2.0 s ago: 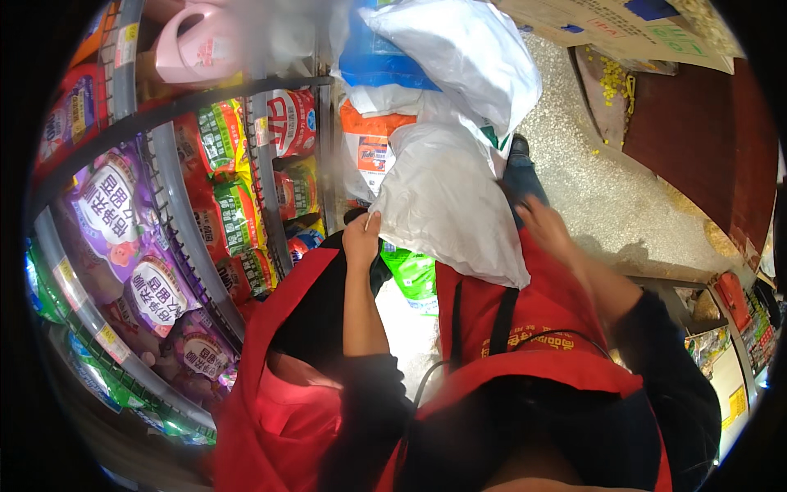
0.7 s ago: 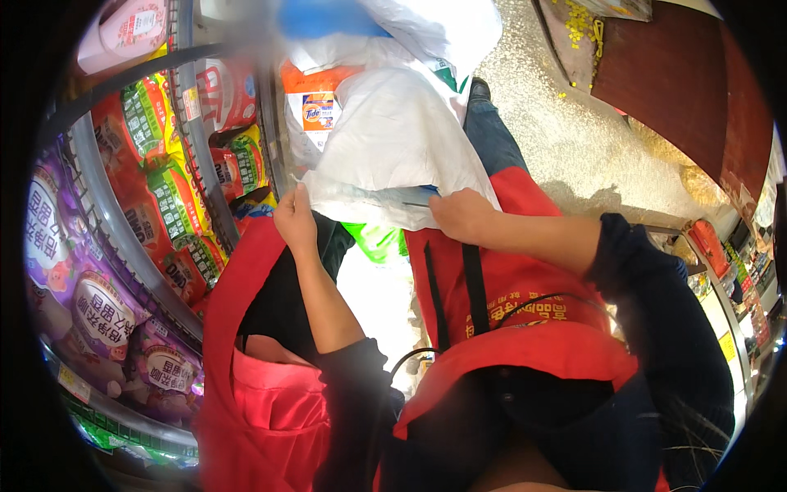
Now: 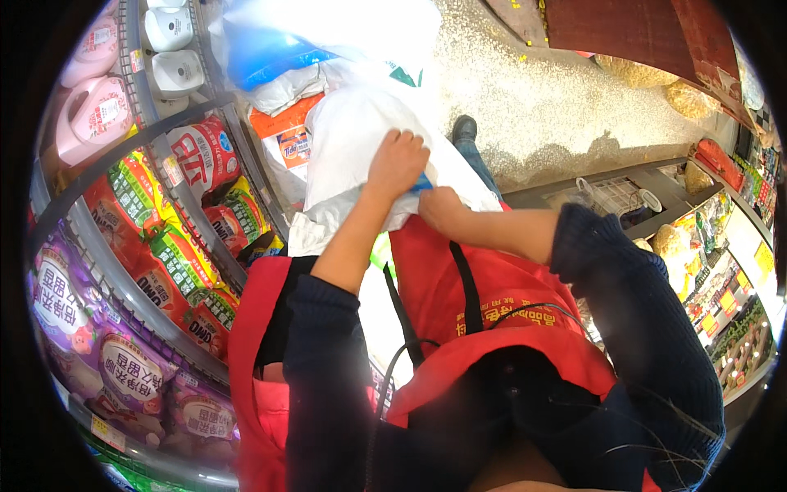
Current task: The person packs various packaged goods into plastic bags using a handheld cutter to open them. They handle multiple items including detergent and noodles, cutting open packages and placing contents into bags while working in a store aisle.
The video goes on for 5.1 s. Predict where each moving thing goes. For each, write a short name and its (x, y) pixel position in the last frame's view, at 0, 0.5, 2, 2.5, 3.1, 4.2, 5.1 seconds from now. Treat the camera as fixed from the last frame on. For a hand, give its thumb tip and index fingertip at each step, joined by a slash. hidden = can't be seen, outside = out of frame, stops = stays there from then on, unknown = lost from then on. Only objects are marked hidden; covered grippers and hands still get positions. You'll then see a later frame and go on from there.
black handheld cutter: (430, 172) (454, 152) (480, 166) (478, 136) (476, 105) (504, 92) (486, 148)
white woven sack with green print: (363, 154) (379, 152) (389, 148) (383, 168) (385, 172) (395, 167) (431, 85)
bunch of blue detergent packs: (419, 184) (407, 153) (391, 165) (406, 167) (424, 170) (413, 171) hidden
left hand: (420, 159)/(418, 160) (405, 119)/(411, 116) (422, 202)/(419, 204) (424, 245)/(423, 249) (427, 253)/(425, 254) (340, 187)/(308, 179) (362, 101)/(334, 90)
right hand: (432, 212)/(432, 212) (476, 161)/(476, 154) (512, 186)/(511, 181) (489, 206)/(488, 207) (483, 130)/(487, 121) (499, 114)/(502, 111) (480, 150)/(476, 165)

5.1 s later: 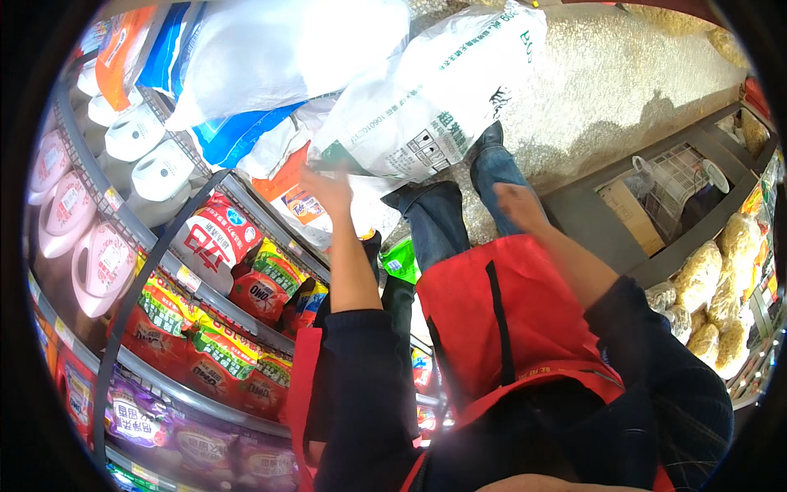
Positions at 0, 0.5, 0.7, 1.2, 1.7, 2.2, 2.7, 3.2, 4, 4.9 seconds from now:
black handheld cutter: (496, 195) (490, 234) (534, 182) (570, 211) (716, 278) (771, 237) hidden hidden hidden hidden
white woven sack with green print: (424, 98) (438, 98) (472, 100) (498, 122) (530, 150) (638, 89) (636, 94) (603, 83) stops
white and orange Tide sack: (314, 123) (314, 123) (314, 123) (314, 123) (314, 123) (314, 123) (314, 123) (381, 141) (379, 143) (398, 307)
bunch of blue detergent packs: hidden hidden hidden hidden (442, 34) (479, 59) stops
left hand: (337, 160)/(301, 159) (365, 186)/(364, 188) (488, 196)/(482, 206) (566, 256)/(552, 273) (573, 295)/(524, 246) (529, 254)/(517, 251) (401, 256)/(405, 259) (383, 208)/(378, 198) (368, 203)/(371, 209) (394, 326)/(400, 327)
right hand: (496, 185)/(496, 199) (477, 229)/(478, 243) (520, 185)/(514, 197) (556, 232)/(561, 238) (684, 288)/(677, 262) (767, 252)/(763, 254) (671, 195)/(674, 206) (455, 156)/(457, 150) (456, 155)/(465, 150) (518, 263)/(528, 266)

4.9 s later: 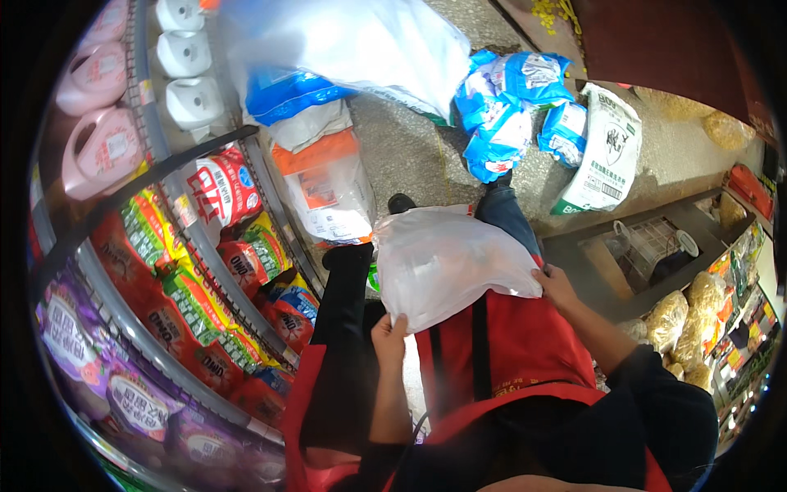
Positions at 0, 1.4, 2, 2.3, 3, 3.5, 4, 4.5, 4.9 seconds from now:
black handheld cutter: hidden (437, 181) (362, 188) (435, 181) (501, 212) (587, 234) (599, 211) (611, 186) (516, 245)
white and orange Tide sack: (453, 261) (407, 199) (408, 196) (438, 178) (464, 161) (491, 174) (493, 174) (487, 179) (466, 182)
left hand: (402, 312)/(407, 314) (336, 225)/(331, 237) (367, 210)/(368, 227) (409, 190)/(404, 213) (400, 181)/(401, 201) (402, 172)/(401, 192) (405, 168)/(403, 192) (402, 169)/(398, 192) (405, 194)/(402, 213)
right hand: (527, 269)/(533, 275) (454, 196)/(461, 192) (386, 183)/(389, 183) (456, 176)/(461, 175) (530, 215)/(529, 211) (612, 243)/(609, 238) (570, 233)/(568, 231) (613, 220)/(615, 214) (526, 252)/(532, 247)

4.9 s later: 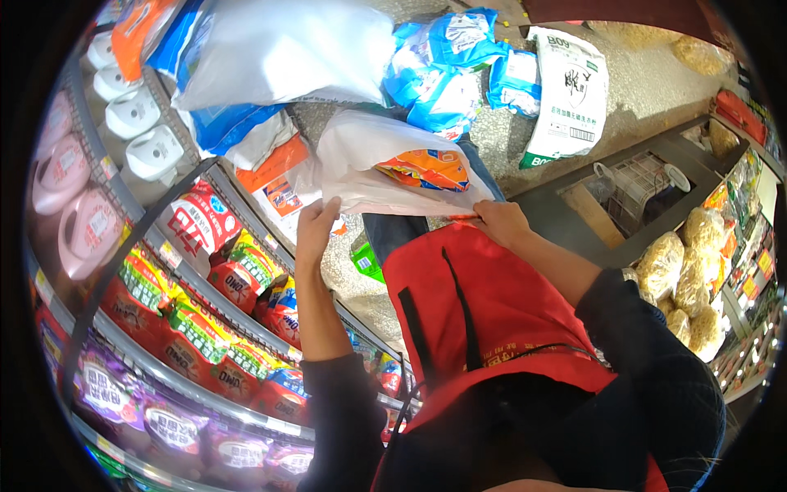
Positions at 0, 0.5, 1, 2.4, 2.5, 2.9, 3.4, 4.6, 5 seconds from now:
black handheld cutter: (465, 218) (437, 247) (494, 191) (464, 155) (458, 158) (455, 168) (483, 205) hidden (723, 196)
white and orange Tide sack: (396, 169) (371, 213) (394, 213) (374, 115) (378, 124) (379, 135) (370, 159) (619, 221) (580, 252)
left hand: (333, 199)/(337, 216) (301, 260)/(308, 271) (450, 233)/(452, 214) (326, 196)/(324, 192) (326, 184)/(326, 180) (326, 171)/(328, 168) (315, 231)/(324, 223) (509, 345)/(502, 313) (439, 352)/(440, 345)
right hand: (477, 223)/(483, 216) (449, 252)/(452, 243) (485, 205)/(492, 194) (457, 161)/(455, 165) (450, 165)/(447, 165) (449, 178)/(443, 179) (461, 207)/(464, 204) (722, 232)/(718, 219) (698, 210)/(682, 192)

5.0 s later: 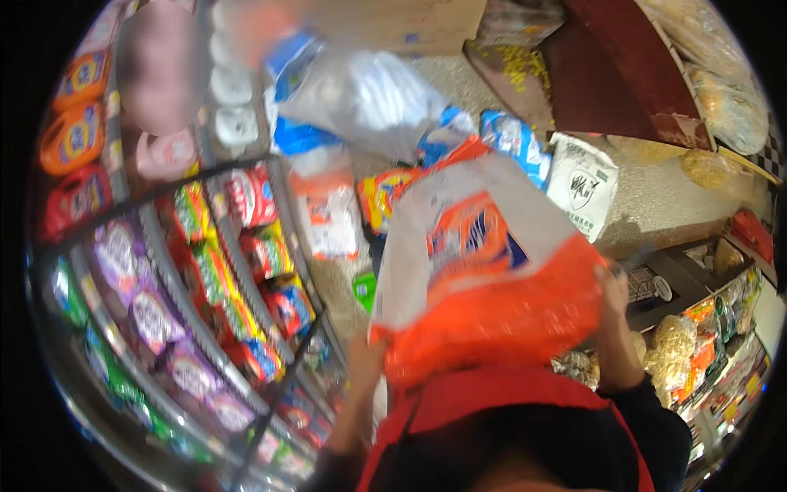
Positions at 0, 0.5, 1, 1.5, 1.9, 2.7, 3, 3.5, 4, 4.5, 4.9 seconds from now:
black handheld cutter: (633, 262) (388, 330) (511, 203) (502, 211) (477, 191) (585, 224) (629, 241) (526, 264) (436, 280) (374, 214) (367, 225)
white and orange Tide sack: (480, 264) (404, 260) (422, 275) (423, 280) (379, 260) (428, 204) (565, 225) (560, 182) stops
white and orange Tide sack: (327, 215) (327, 215) (327, 215) (327, 215) (327, 215) (327, 215) (327, 215) (327, 215) (323, 209) (319, 221) (334, 262)
yellow and orange Tide detergent pack: hidden (450, 172) (457, 192) (460, 213) (440, 189) (420, 166) stops
left hand: (387, 330)/(390, 327) (376, 273)/(374, 275) (390, 290)/(384, 289) (461, 283)/(459, 275) (351, 310)/(354, 304) (426, 229)/(444, 221) (488, 252)/(494, 251) (349, 265)/(346, 265) (355, 171)/(352, 172) (344, 249)/(339, 245) (354, 306)/(353, 299)
right hand: (600, 268)/(596, 259) (382, 335)/(396, 333) (496, 207)/(502, 214) (492, 216)/(496, 222) (467, 193)/(466, 199) (462, 255)/(472, 239) (611, 246)/(619, 239) (459, 252)/(461, 252) (427, 285)/(426, 287) (363, 225)/(368, 228) (340, 230)/(353, 223)

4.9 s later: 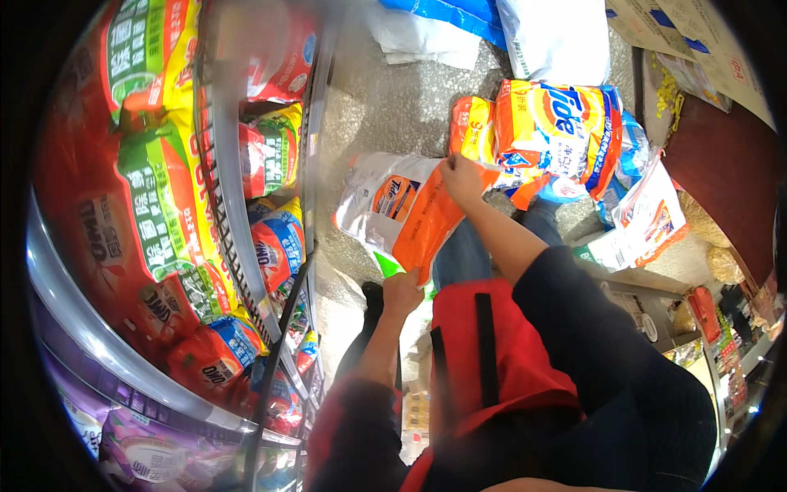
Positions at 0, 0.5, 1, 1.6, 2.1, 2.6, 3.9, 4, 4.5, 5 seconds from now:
black handheld cutter: (505, 183) (474, 196) (605, 264) hidden hidden (528, 279) (537, 265) (543, 290) (546, 263) (572, 267)
white and orange Tide sack: (403, 209) (412, 236) (531, 243) (554, 250) (548, 246) (531, 247) (542, 234) (538, 242) (551, 244) (586, 243)
left hand: (417, 286)/(415, 274) (356, 316)/(359, 307) (426, 317)/(438, 304) (524, 341)/(520, 332) (540, 261)/(532, 258) (523, 306)/(511, 310) (540, 289)/(531, 288) (539, 286)/(531, 284) (552, 292)/(541, 296) (628, 231)/(617, 240)
right hand: (434, 164)/(451, 159) (475, 214)/(481, 220) (589, 271)/(583, 278) (590, 235)/(589, 240) (561, 256)/(553, 252) (546, 293)/(544, 290) (553, 292)/(550, 283) (551, 300)/(549, 290) (556, 290)/(553, 287) (563, 295)/(557, 294)

